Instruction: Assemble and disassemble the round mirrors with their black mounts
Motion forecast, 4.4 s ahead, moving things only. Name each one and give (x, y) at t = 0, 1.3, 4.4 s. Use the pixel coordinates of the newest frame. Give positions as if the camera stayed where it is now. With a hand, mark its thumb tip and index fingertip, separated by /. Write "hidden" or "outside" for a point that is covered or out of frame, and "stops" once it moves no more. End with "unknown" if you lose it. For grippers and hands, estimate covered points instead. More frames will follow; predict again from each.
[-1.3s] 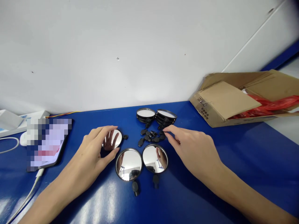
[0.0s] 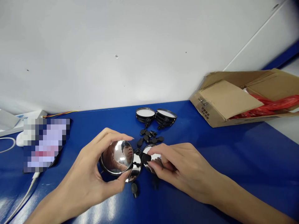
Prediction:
round black-rimmed mirror: (117, 157) (120, 163) (110, 175)
small black mirror mount: (146, 158) (148, 159) (121, 195)
left hand: (126, 167)/(131, 141) (130, 174)/(136, 150) (108, 185)/(119, 163)
right hand: (154, 159)/(150, 158) (151, 161)/(144, 155) (145, 167)/(141, 165)

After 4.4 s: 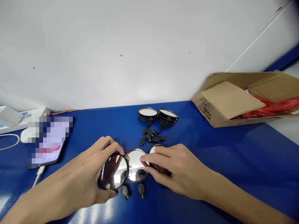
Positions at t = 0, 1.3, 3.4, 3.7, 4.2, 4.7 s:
round black-rimmed mirror: (136, 166) (142, 163) (147, 160) stops
round black-rimmed mirror: (160, 157) (166, 153) (165, 152) (164, 151) stops
round black-rimmed mirror: (114, 172) (118, 169) hidden (117, 168) stops
small black mirror mount: (125, 192) (130, 188) hidden (131, 184) (132, 184) (133, 183)
right hand: (149, 165)/(145, 163) (147, 171)/(142, 161) (164, 147)/(159, 147) (162, 146)/(159, 149) (160, 146)/(158, 148) (157, 150)/(160, 155)

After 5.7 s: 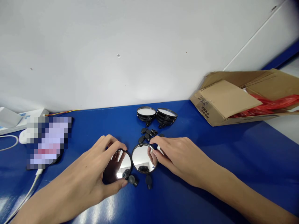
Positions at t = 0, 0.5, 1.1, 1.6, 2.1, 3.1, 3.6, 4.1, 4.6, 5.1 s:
small black mirror mount: (133, 180) (134, 180) (135, 178) (135, 178) (136, 176) (137, 175) stops
left hand: (123, 177)/(125, 158) (124, 177)/(126, 158) (126, 176)/(126, 156) (127, 176)/(127, 156) (127, 176)/(127, 155) (129, 175)/(128, 155) stops

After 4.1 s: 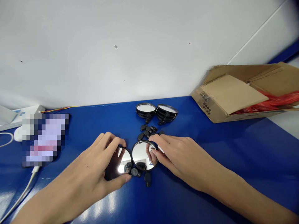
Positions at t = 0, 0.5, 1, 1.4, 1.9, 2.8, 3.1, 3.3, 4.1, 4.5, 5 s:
right hand: (153, 149)/(156, 152) (155, 151)/(155, 153) (154, 151)/(155, 152) (154, 151)/(155, 152) (154, 150)/(155, 152) (154, 151)/(156, 154) (154, 151)/(156, 154) (154, 151)/(156, 154) (155, 151)/(156, 154) (155, 152)/(155, 152) (159, 156)/(154, 152)

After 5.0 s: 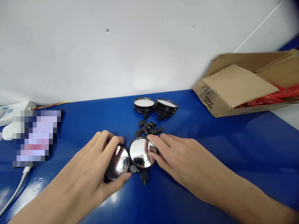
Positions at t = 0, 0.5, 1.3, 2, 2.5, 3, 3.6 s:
small black mirror mount: (134, 169) (134, 169) (134, 169) (134, 169) (134, 168) (129, 171) (117, 185)
left hand: (129, 169)/(126, 150) (129, 170)/(126, 150) (131, 170)/(126, 150) (131, 169)/(127, 151) (127, 168)/(125, 151) (117, 165)/(123, 148) (107, 174)/(130, 149)
right hand: (157, 153)/(152, 149) (158, 152)/(150, 147) (159, 153)/(151, 148) (157, 152)/(152, 149) (157, 148)/(156, 150) (152, 144)/(153, 144) (147, 161)/(141, 150)

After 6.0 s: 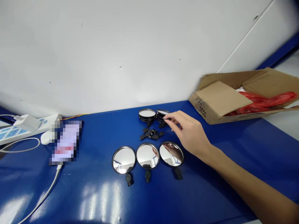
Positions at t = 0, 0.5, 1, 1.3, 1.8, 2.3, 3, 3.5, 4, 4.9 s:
round black-rimmed mirror: (164, 113) (166, 114) (167, 113) (159, 123) (138, 158) (128, 152) (127, 150) (128, 152) (131, 154) (136, 141)
small black mirror mount: (161, 134) (161, 134) (161, 134) (161, 134) (161, 134) (160, 135) (161, 140) (150, 149) (148, 150) (156, 146)
right hand: (169, 120)/(165, 121) (175, 118)/(171, 120) (176, 119)/(173, 121) (172, 133)/(169, 135) (152, 169)/(150, 167) (162, 133)/(161, 130) (159, 142)/(159, 137) (151, 153)/(150, 147) (153, 154)/(148, 155) (154, 150)/(152, 146)

